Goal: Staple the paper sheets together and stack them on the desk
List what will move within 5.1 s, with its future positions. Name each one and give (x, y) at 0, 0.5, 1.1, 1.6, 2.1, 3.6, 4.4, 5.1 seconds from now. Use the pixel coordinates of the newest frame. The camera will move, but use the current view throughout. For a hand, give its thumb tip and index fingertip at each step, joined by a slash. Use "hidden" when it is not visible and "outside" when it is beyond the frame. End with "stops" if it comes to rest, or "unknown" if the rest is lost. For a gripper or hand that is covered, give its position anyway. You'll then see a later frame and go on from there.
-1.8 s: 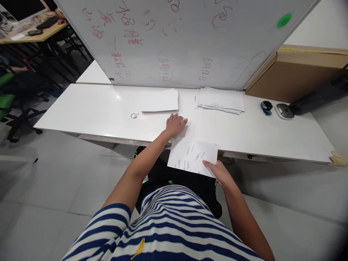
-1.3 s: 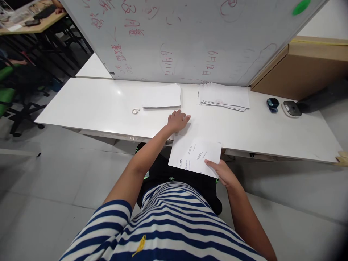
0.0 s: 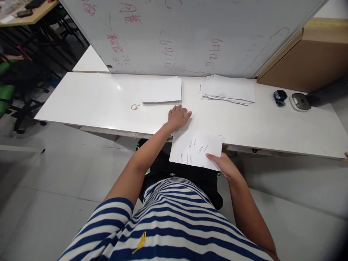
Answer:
paper set with sparse text: (196, 149) (197, 149) (197, 150) (198, 151) (198, 153) (204, 155) (240, 141) (235, 109)
left hand: (190, 112)/(188, 112) (191, 113)/(187, 112) (191, 113)/(188, 112) (192, 114)/(188, 113) (191, 114)/(189, 114) (190, 115)/(186, 111) (171, 114)/(173, 110) (170, 118)/(177, 114)
right hand: (206, 154)/(204, 153) (207, 154)/(205, 153) (207, 154)/(205, 152) (207, 155)/(206, 152) (207, 155)/(206, 153) (216, 158)/(214, 158) (248, 145)/(249, 145) unknown

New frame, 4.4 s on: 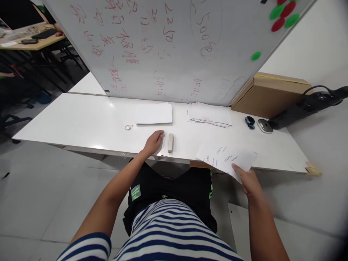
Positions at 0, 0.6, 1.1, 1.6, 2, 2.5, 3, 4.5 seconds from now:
paper set with sparse text: (226, 159) (218, 130) (213, 112) (212, 114) stops
paper set with printed gray form: hidden hidden hidden hidden hidden (154, 116) (154, 117) (138, 158)
left hand: (163, 135)/(165, 131) (162, 138)/(168, 134) (162, 138)/(169, 135) (163, 138)/(169, 135) (163, 138)/(169, 135) (163, 138)/(169, 135) (163, 139)/(168, 135) (136, 164)/(137, 159)

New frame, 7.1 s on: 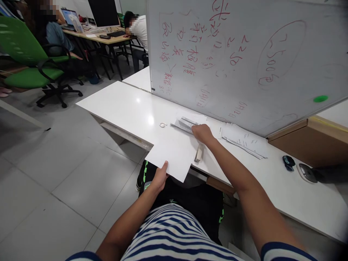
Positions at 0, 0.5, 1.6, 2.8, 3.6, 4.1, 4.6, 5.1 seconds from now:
paper set with printed gray form: (171, 157) (169, 157) (250, 161) (243, 161) (239, 160) (219, 152) (239, 163) (224, 187)
left hand: (168, 161)/(170, 160) (163, 160)/(174, 163) (243, 158)/(239, 157) (238, 160)/(235, 155) (233, 158)/(232, 156) (217, 147)/(212, 141) (223, 168)/(218, 158) (208, 148)/(207, 146)
right hand: (196, 129)/(195, 132) (167, 169)/(167, 165) (249, 164)/(247, 161) (245, 166)/(243, 162) (236, 164)/(232, 161) (243, 173)/(240, 166) (250, 179)/(247, 176) (242, 201)/(238, 197)

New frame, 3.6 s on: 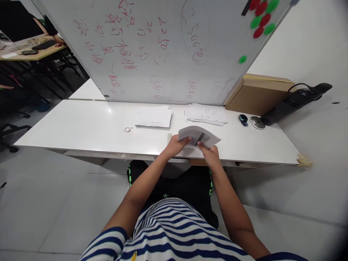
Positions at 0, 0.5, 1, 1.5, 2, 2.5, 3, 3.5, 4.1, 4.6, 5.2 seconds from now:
paper set with printed gray form: (198, 137) (181, 137) (200, 139) (199, 165) (188, 166) stops
left hand: (191, 138)/(192, 136) (177, 133)/(174, 130) (184, 151)/(181, 142) (168, 138)/(170, 136) (179, 137)/(176, 136) (179, 138)/(177, 138) (179, 137)/(177, 137) stops
right hand: (197, 142)/(196, 140) (204, 147)/(203, 141) (211, 149)/(210, 147) (214, 170)/(212, 168) (204, 168)/(201, 166) stops

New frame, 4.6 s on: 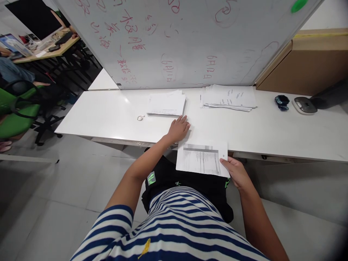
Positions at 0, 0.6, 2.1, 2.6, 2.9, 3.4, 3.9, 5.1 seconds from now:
left hand: (189, 125)/(189, 127) (190, 125)/(189, 127) (190, 128)/(192, 124) (190, 129)/(192, 125) (190, 128)/(191, 125) (192, 127)/(192, 123) (195, 120)/(193, 122) (200, 126)/(197, 123)

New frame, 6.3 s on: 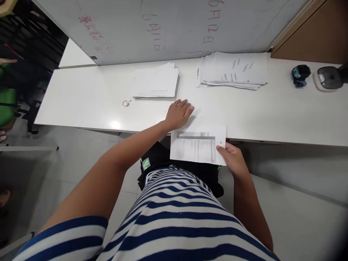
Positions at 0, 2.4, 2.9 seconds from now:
paper set with printed gray form: (198, 146) (218, 145) (219, 140)
right hand: (216, 145)/(212, 143) (237, 156)/(236, 153) (239, 149)/(238, 145)

